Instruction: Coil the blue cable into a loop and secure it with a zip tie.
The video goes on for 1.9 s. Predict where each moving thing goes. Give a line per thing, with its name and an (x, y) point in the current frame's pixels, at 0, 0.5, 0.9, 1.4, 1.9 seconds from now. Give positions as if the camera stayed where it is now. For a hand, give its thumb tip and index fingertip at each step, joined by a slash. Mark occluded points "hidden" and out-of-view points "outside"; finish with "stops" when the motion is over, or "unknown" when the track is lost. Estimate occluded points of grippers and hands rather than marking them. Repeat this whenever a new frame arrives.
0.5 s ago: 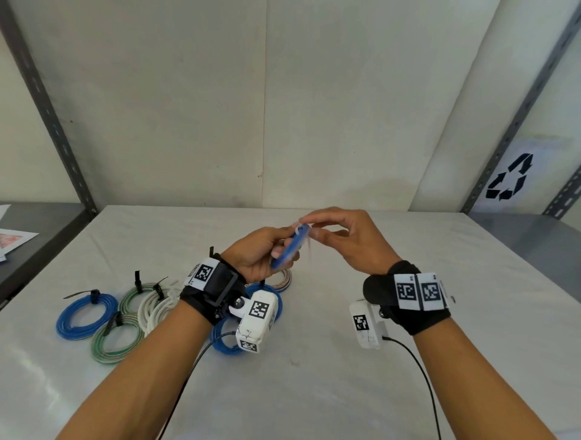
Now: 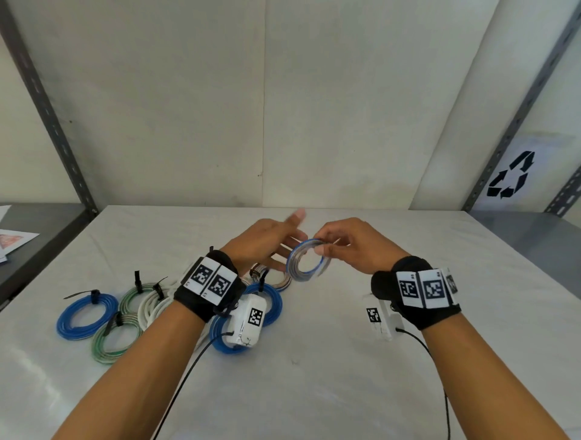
small blue-gray cable coil with white zip tie: (308, 259) (315, 250) (318, 275) (312, 301) (312, 301)
left hand: (304, 215)/(308, 243) (301, 246)/(300, 248) (307, 269)/(303, 266) (317, 262)/(315, 256) (289, 240)/(280, 229)
right hand: (315, 246)/(313, 245) (335, 235)/(333, 243) (334, 265)/(333, 266) (324, 287)/(327, 286) (315, 277)/(329, 261)

